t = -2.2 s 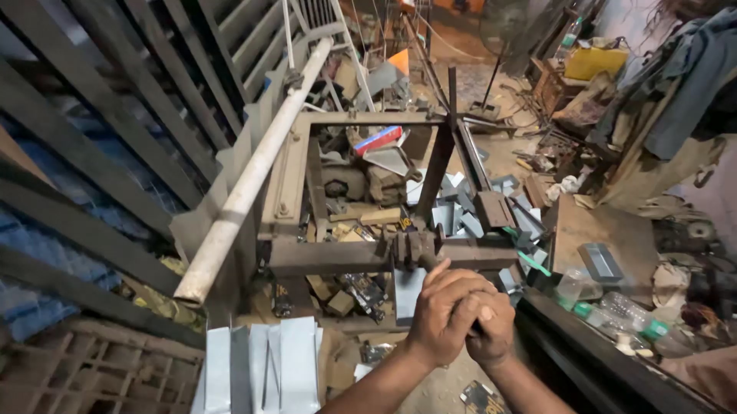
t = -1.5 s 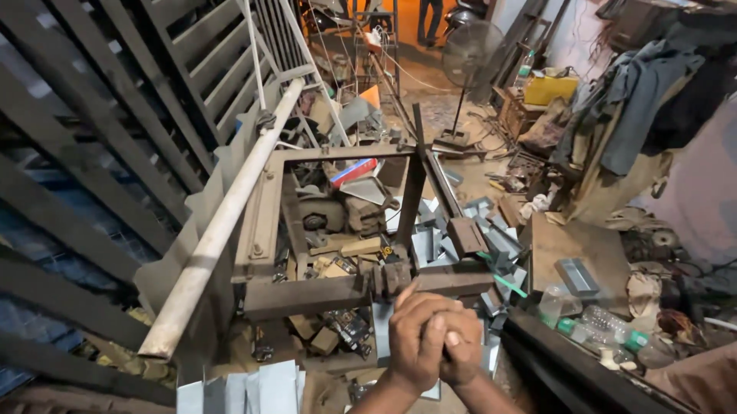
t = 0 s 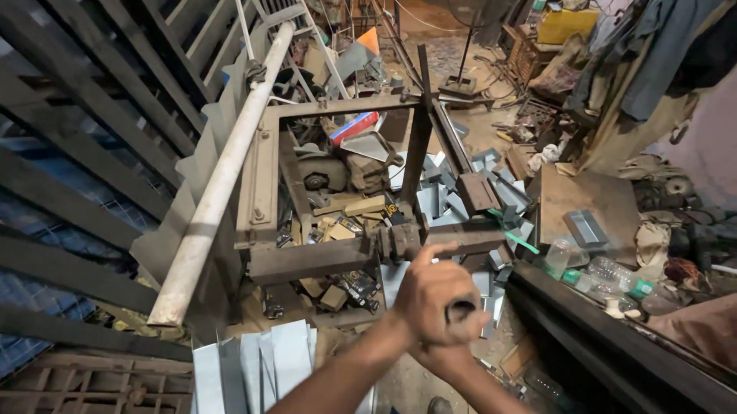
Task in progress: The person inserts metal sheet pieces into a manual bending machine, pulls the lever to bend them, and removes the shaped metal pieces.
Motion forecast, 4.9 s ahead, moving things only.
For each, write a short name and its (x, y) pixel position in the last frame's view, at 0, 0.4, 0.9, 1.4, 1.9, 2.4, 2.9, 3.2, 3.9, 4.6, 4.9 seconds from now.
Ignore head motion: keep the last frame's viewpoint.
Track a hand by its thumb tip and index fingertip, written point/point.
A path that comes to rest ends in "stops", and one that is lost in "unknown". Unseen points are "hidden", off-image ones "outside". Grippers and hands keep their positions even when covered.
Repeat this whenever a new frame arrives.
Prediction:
rusty pipe lever of the bending machine: (435, 282) (430, 224) (428, 190) (425, 183) (420, 172) (423, 171) (434, 235) (445, 298) (456, 303) (445, 313) (442, 325)
galvanized sheet metal tray: (394, 287) (416, 297) (414, 295) (414, 296) (411, 294) (406, 297) (455, 361) (492, 333) (562, 280) hidden hidden
left hand: (484, 316)/(469, 305) (477, 204)/(472, 210) (457, 127)/(461, 142) (446, 94)/(447, 123) (430, 78)/(433, 110) (430, 76)/(435, 105) (469, 233)/(468, 232) (494, 365)/(471, 351) (493, 373)/(475, 357) (492, 383)/(471, 360) (427, 384)/(397, 332)
right hand: (403, 331)/(408, 308) (406, 326)/(394, 304) (411, 331)/(401, 313) (410, 330)/(406, 319) (416, 333)/(408, 321) (400, 344)/(401, 313) (455, 389)/(461, 358) (500, 406)/(505, 387) (576, 290)/(574, 282) (528, 299)/(524, 285) outside/(440, 371)

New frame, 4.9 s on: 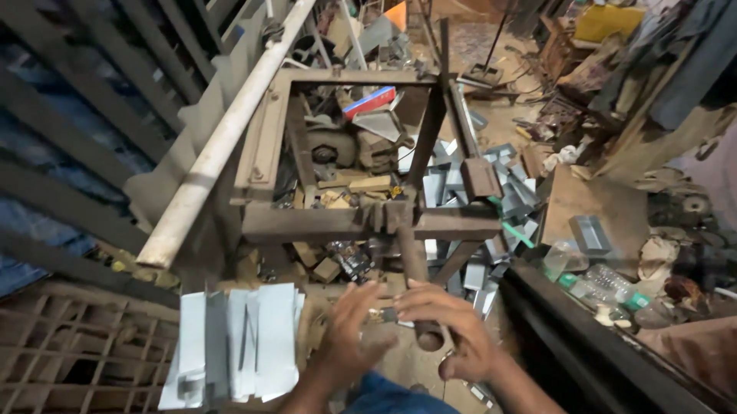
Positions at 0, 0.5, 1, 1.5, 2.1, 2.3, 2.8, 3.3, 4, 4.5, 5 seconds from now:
rusty pipe lever of the bending machine: (416, 278) (403, 280) (401, 276) (406, 278) (422, 175) (414, 131) (402, 112) (401, 110) stops
galvanized sheet metal tray: (276, 339) (276, 339) (274, 334) (273, 324) (295, 304) (331, 298) (384, 308) (392, 303) (393, 297) (391, 283) (392, 281)
left hand: (396, 339)/(375, 288) (248, 342)/(236, 329) (268, 335)/(253, 336) (257, 332)/(251, 334) (277, 301)/(272, 296) (316, 296)/(307, 286) (372, 300)/(368, 294) (378, 291)/(364, 287) (377, 284)/(361, 281) (375, 266)/(369, 261) (376, 264)/(362, 259)
right hand: (445, 377)/(408, 321) (400, 335)/(410, 336) (397, 330)/(408, 336) (395, 343)/(413, 340) (419, 150)/(424, 149) (408, 66)/(424, 46) (393, 137)/(412, 108) (391, 137)/(412, 106) (392, 138)/(413, 107) stops

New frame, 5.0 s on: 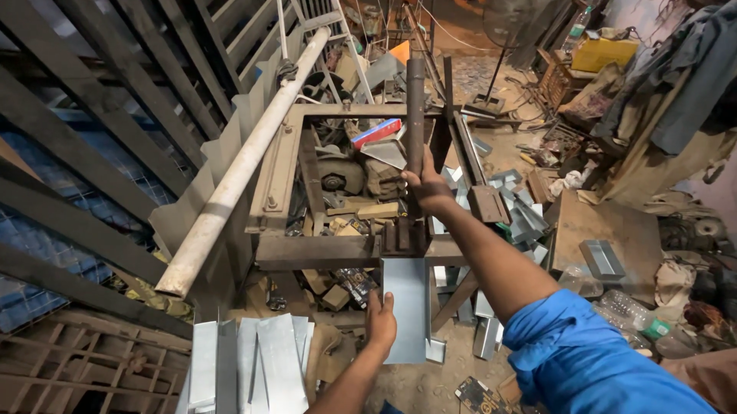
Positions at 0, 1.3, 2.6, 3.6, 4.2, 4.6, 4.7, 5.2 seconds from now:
rusty pipe lever of the bending machine: (415, 141) (422, 165) (435, 286) (435, 290) (421, 285) stops
galvanized sheet metal tray: (405, 310) (400, 303) outside outside (400, 327) (399, 320) stops
left hand: (388, 293)/(374, 288) (386, 294)/(377, 285) (482, 296)/(471, 295) (417, 313)/(417, 272) (380, 269)/(377, 285) (382, 268)/(378, 283) (383, 266)/(377, 280) (381, 264)/(376, 277)
right hand: (403, 175)/(421, 142) (403, 186)/(414, 170) (441, 242)/(456, 238) (466, 292)/(438, 296) (448, 287)/(428, 299) (452, 296)/(438, 311) (450, 302)/(436, 314) (445, 292)/(431, 307)

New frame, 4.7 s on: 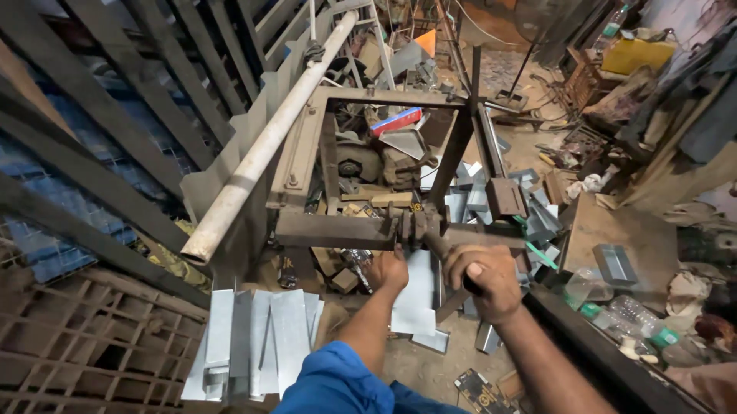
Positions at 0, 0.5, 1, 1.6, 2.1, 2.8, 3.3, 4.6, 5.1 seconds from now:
rusty pipe lever of the bending machine: (449, 255) (448, 252) (449, 252) (454, 251) (433, 245) (448, 251) (464, 211) (460, 168) (458, 168)
galvanized sheet metal tray: (415, 294) (415, 291) (417, 292) (409, 247) (409, 247) (409, 247) (409, 247) (431, 269) (430, 266)
left hand: (400, 244)/(392, 259) (398, 243)/(392, 256) (399, 243)/(389, 253) (498, 273)/(494, 245) (479, 267)/(489, 263) (482, 258)/(490, 253) (512, 201)/(505, 204) (507, 92)/(500, 102) (506, 81)/(500, 87)
right hand: (476, 267)/(459, 281) (472, 258)/(454, 274) (471, 263)/(456, 280) (474, 272)/(452, 276) (452, 275)/(435, 273) (467, 270)/(453, 278) (469, 237)/(493, 206) (430, 321)/(411, 294) (419, 316)/(408, 292)

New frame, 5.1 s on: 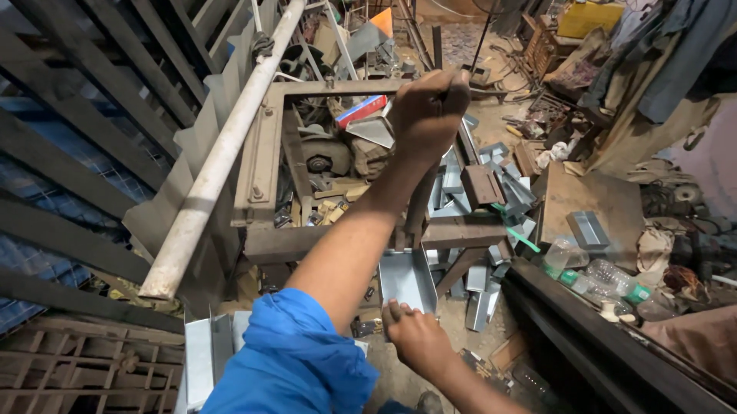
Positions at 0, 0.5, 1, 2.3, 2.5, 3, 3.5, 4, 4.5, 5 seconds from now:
rusty pipe lever of the bending machine: (425, 173) (420, 153) (423, 148) (423, 149) (421, 147) (421, 146) (422, 143) stops
galvanized sheet metal tray: (407, 285) (409, 275) (412, 274) (410, 277) (410, 277) (407, 278) (412, 266) (411, 262) (410, 260) (408, 272)
left hand: (465, 74)/(460, 79) (448, 48)/(454, 60) (447, 39)/(447, 60) (445, 40)/(447, 54) (443, 37)/(443, 52) (446, 38)/(447, 47) (444, 32)/(443, 44) (443, 28)/(443, 43) (444, 26)/(440, 40) (448, 30)/(444, 42)
right hand: (404, 326)/(389, 303) (408, 316)/(407, 318) (399, 323)/(401, 324) (389, 322)/(401, 313) (403, 317)/(403, 307) (396, 321)/(395, 310) (407, 301)/(399, 299) (397, 299)/(390, 296) (396, 301)/(398, 302) (387, 327)/(384, 303)

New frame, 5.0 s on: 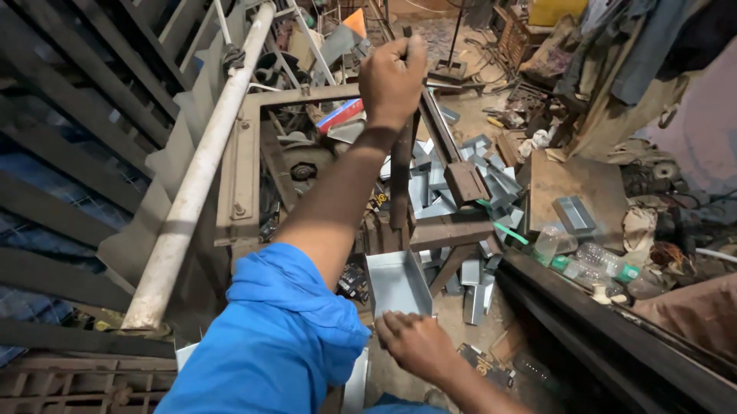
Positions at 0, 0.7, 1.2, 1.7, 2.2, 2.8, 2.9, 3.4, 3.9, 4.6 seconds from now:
rusty pipe lever of the bending machine: (402, 145) (403, 148) (402, 150) (417, 209) (418, 312) (423, 319) (423, 319) (421, 315) (386, 139) (371, 125)
galvanized sheet metal tray: (398, 286) (398, 283) (405, 289) (434, 332) (460, 250) (375, 342) (380, 345) (312, 331) (372, 327) (393, 307)
left hand: (418, 36)/(416, 47) (420, 40)/(417, 52) (418, 39)/(417, 54) (454, 187)/(445, 196) (451, 383)/(445, 329) (363, 285)/(375, 298) (354, 290)/(372, 301) (286, 323)/(287, 327) (350, 320)/(346, 320) (368, 300)/(361, 304)
right hand: (383, 339)/(378, 316) (388, 320)/(384, 313) (400, 332)/(393, 313) (450, 335)/(452, 329) (499, 304)/(494, 289) (442, 292)/(419, 289) (434, 300)/(415, 285) (436, 333)/(405, 301) (379, 125)/(405, 77) (373, 170)/(385, 131)

